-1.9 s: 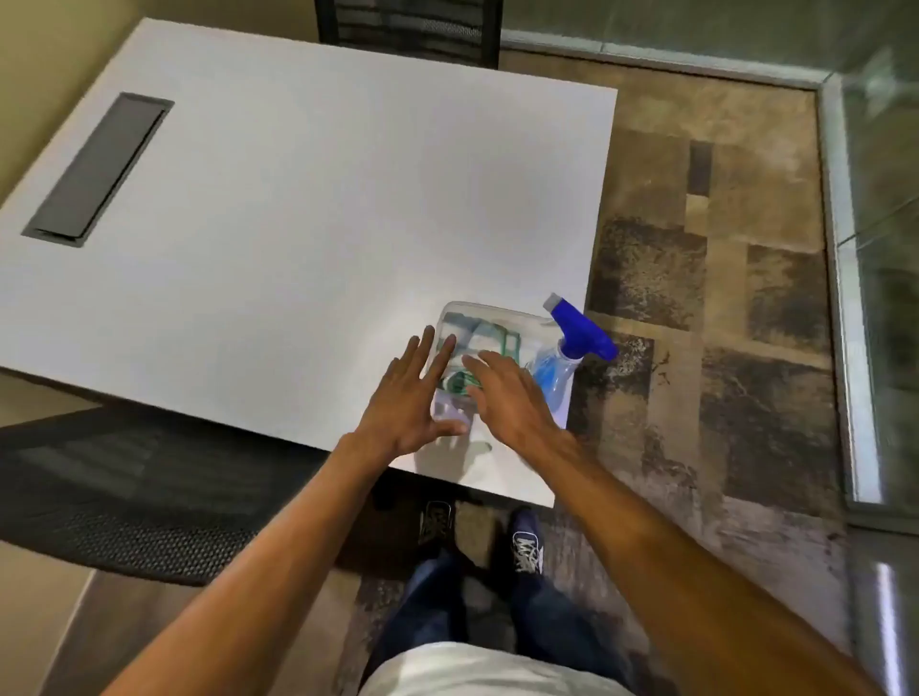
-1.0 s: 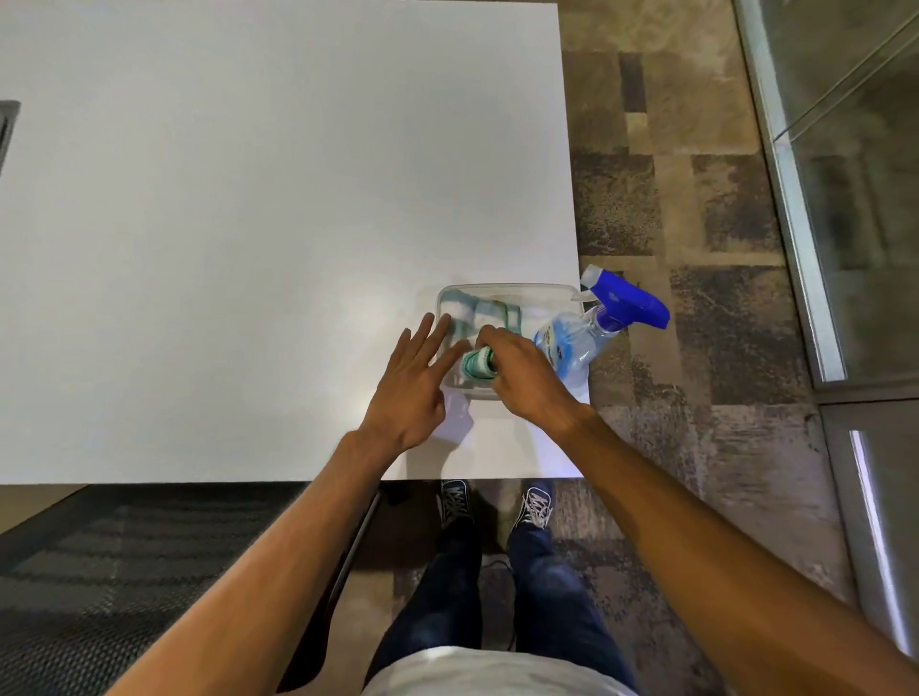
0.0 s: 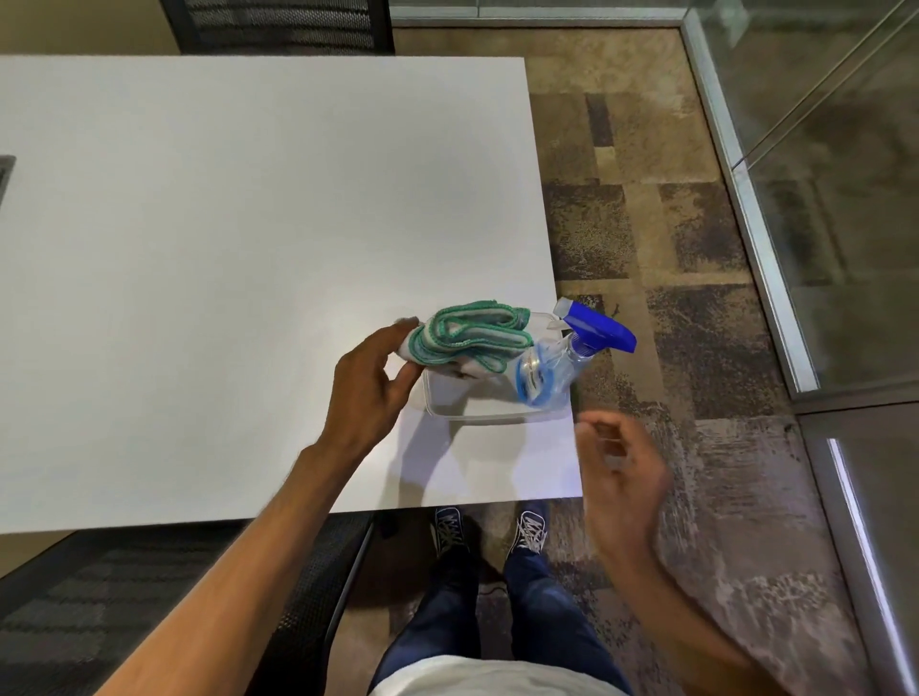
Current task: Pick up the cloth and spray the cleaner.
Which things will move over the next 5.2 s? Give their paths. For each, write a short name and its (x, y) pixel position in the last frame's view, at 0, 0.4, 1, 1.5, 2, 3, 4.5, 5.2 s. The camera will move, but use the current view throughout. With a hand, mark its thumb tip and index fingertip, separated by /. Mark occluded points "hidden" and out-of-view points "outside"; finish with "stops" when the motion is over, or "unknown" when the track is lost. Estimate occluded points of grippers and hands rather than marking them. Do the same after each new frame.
green-edged striped cloth: (468, 339) (465, 324) (453, 313) (452, 282) (460, 276) (478, 279) (489, 277) (445, 264)
spray bottle with blue trigger head: (563, 356) (563, 356) (564, 352) (605, 359) (549, 444) (556, 455) (557, 437) (593, 364)
left hand: (418, 352)/(416, 323) (409, 357)/(409, 325) (407, 353)/(404, 318) (412, 323)/(413, 306) (429, 315)/(428, 296) (446, 316)/(439, 298) (468, 306)/(466, 287) (427, 296)/(423, 279)
right hand: (584, 424)/(586, 412) (563, 385)/(587, 328) (548, 325)/(551, 311) (573, 314)/(575, 287) (501, 386)/(507, 382) (512, 391)/(523, 393) (514, 367)/(537, 404) (578, 332)/(610, 305)

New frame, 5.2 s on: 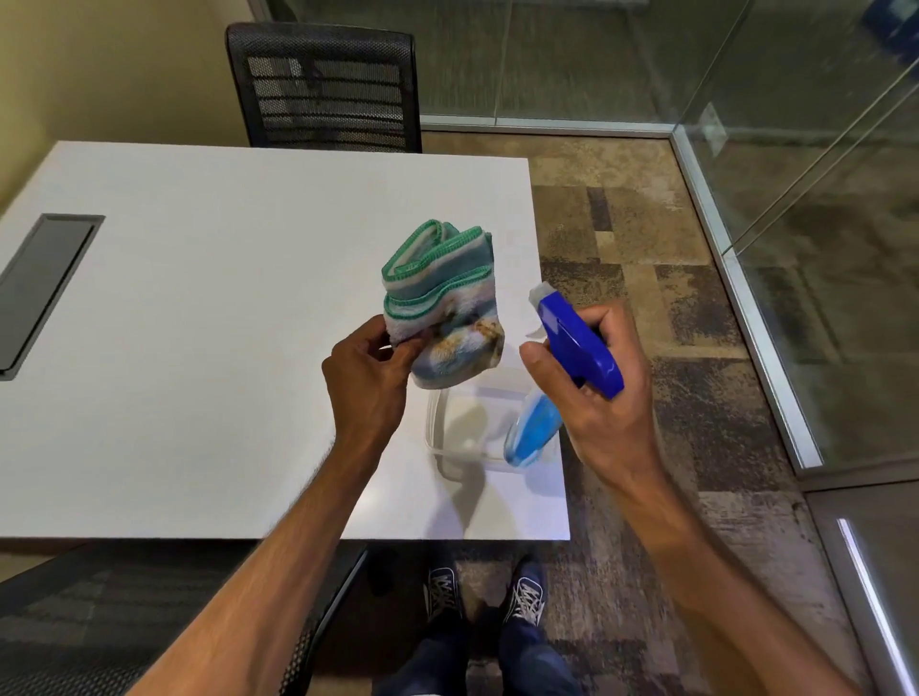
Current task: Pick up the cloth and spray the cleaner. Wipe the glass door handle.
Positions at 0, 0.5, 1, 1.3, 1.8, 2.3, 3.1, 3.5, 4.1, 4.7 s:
green-edged striped cloth: (444, 303) (427, 321) (432, 328) (434, 329) (437, 324) (506, 276) (886, 553) outside outside outside
spray bottle with blue trigger head: (557, 385) (538, 399) (542, 400) (548, 398) (551, 398) (551, 394) (551, 394) (551, 394) hidden hidden
left hand: (429, 327)/(426, 311) (410, 346)/(410, 330) (416, 349)/(410, 330) (419, 352)/(414, 335) (421, 349)/(416, 328) (431, 333)/(441, 302) outside outside outside outside
right hand: (535, 347)/(560, 331) (523, 383)/(548, 349) (526, 385)/(552, 345) (534, 387)/(563, 341) (541, 390)/(574, 330) (531, 366)/(579, 236) (908, 595)/outside outside outside outside

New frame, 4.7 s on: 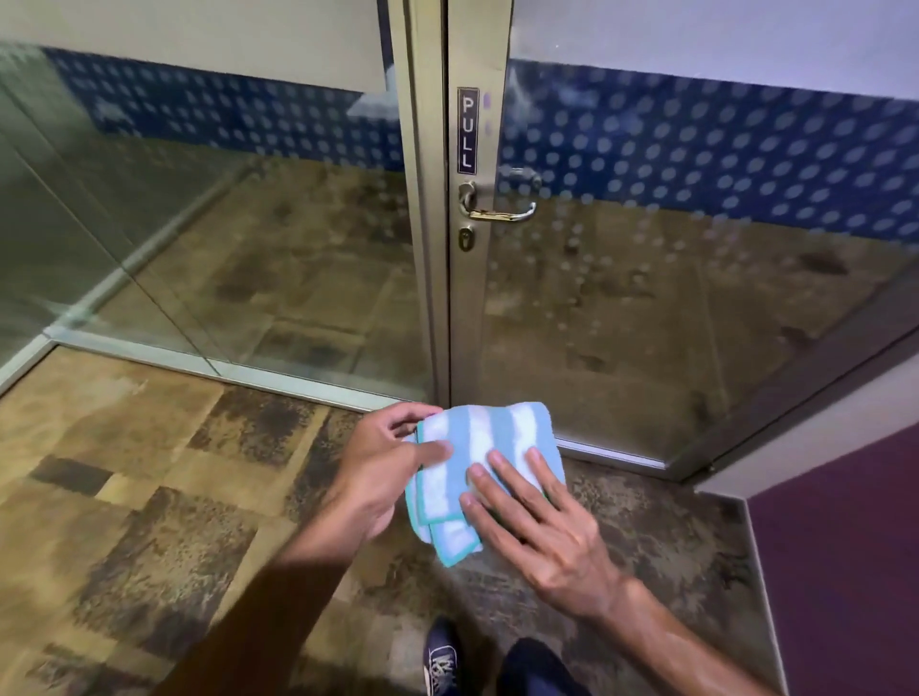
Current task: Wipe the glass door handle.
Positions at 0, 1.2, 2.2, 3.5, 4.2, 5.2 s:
green-edged striped cloth: (478, 466) (494, 232) (541, 125) (499, 162) (494, 72) (491, 161)
left hand: (447, 451)/(445, 420) (465, 232)/(456, 176) (443, 132)/(425, 69) (445, 124)/(425, 67) (438, 119)/(426, 65) (440, 117)/(425, 62)
right hand: (500, 512)/(477, 487) (526, 269)/(519, 227) (524, 140)/(557, 132) (490, 174)/(485, 156) (500, 104)/(499, 61) (512, 206)/(498, 153)

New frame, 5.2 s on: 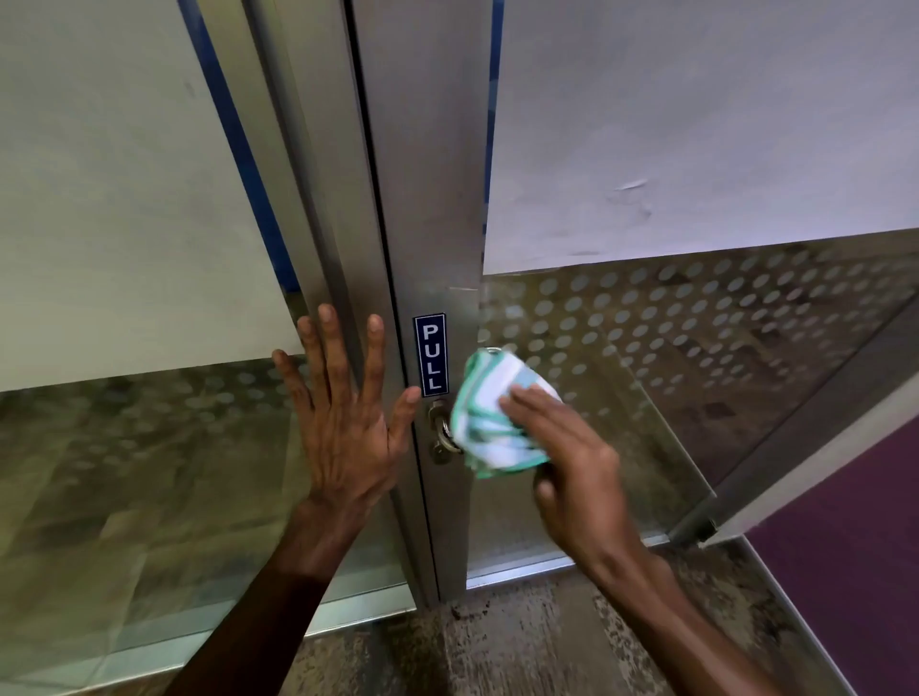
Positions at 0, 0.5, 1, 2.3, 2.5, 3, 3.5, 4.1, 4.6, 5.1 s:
green-edged striped cloth: (498, 410) (478, 335) (488, 391) (477, 444) (475, 441) (486, 440) (492, 429) (526, 423) (581, 414) (569, 449)
left hand: (412, 380)/(368, 316) (405, 379)/(362, 315) (412, 384)/(364, 323) (414, 412)/(381, 349) (411, 416)/(375, 358) (410, 413)/(370, 358) (415, 408)/(376, 354) (425, 406)/(388, 356) (429, 405)/(389, 356) (434, 407)/(397, 356)
right hand: (557, 469)/(508, 401) (472, 378)/(466, 331) (484, 428)/(460, 398) (486, 477)/(447, 450) (466, 492)/(441, 454) (459, 471)/(448, 425) (460, 451)/(450, 441) (519, 455)/(492, 445) (575, 449)/(539, 437) (572, 439)/(580, 419)

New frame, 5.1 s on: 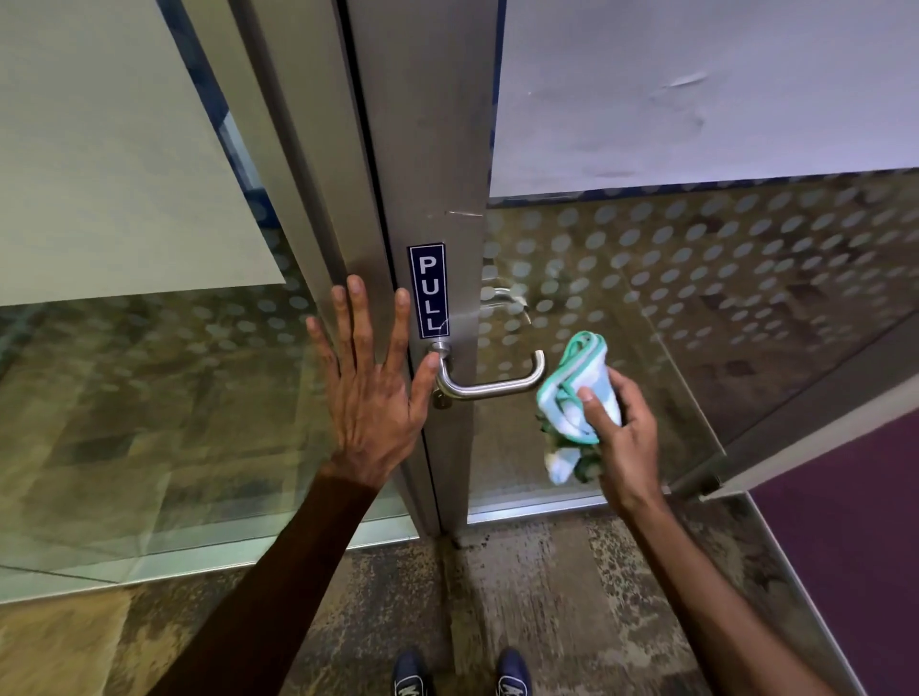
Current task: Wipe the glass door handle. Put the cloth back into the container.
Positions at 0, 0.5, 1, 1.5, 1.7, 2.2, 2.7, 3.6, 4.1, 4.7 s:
green-edged striped cloth: (576, 402) (522, 384) (504, 395) (449, 411) (439, 417) (396, 443) (429, 488) (333, 537) outside outside
left hand: (430, 349)/(390, 291) (428, 350)/(392, 290) (422, 356)/(394, 293) (415, 357)/(390, 291) (415, 363)/(392, 294) (405, 363)/(383, 294) (397, 375)/(375, 303) (244, 528)/(257, 485) outside unknown
right hand: (580, 392)/(592, 371) (544, 346)/(549, 349) (524, 371)/(539, 387) (456, 391)/(478, 404) (445, 401)/(464, 413) (394, 425)/(413, 417) (432, 460)/(456, 444) (346, 573)/(331, 476) outside outside

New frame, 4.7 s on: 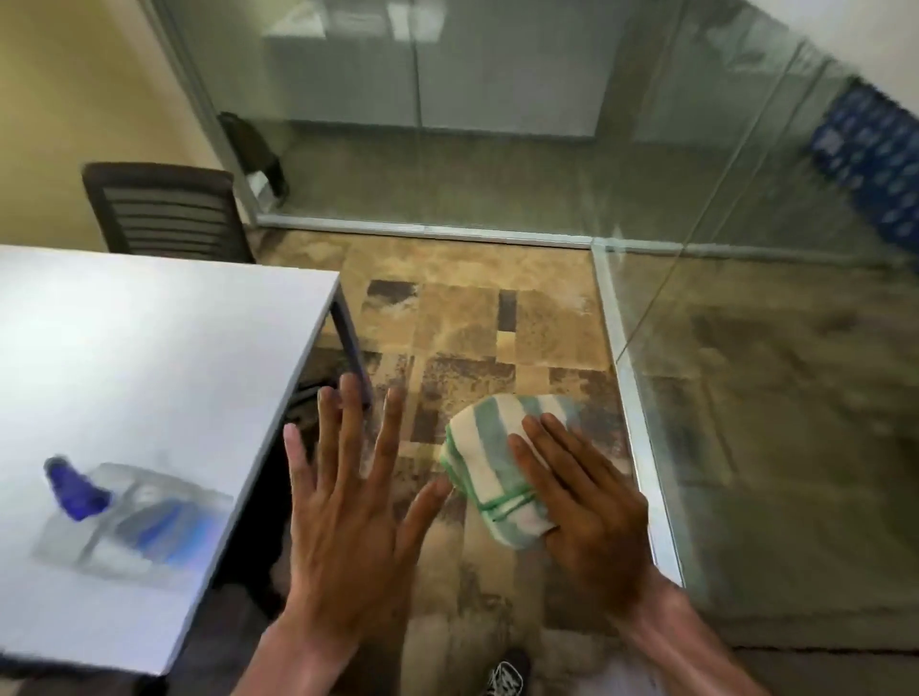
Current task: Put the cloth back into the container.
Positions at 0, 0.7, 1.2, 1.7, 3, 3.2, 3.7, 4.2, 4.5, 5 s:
green-edged striped cloth: (503, 462) outside outside outside outside outside (61, 518) (82, 521) (82, 518) (80, 510)
left hand: (440, 476)/(396, 399) outside outside outside outside outside outside/(35, 546) (7, 600)/(73, 534) (38, 575)/(89, 521) (27, 580)/(85, 534)
right hand: (562, 474)/(526, 437) outside outside outside outside outside (77, 509)/(79, 480) (92, 530)/(100, 494) (95, 516)/(106, 492) (66, 520)/(85, 494)

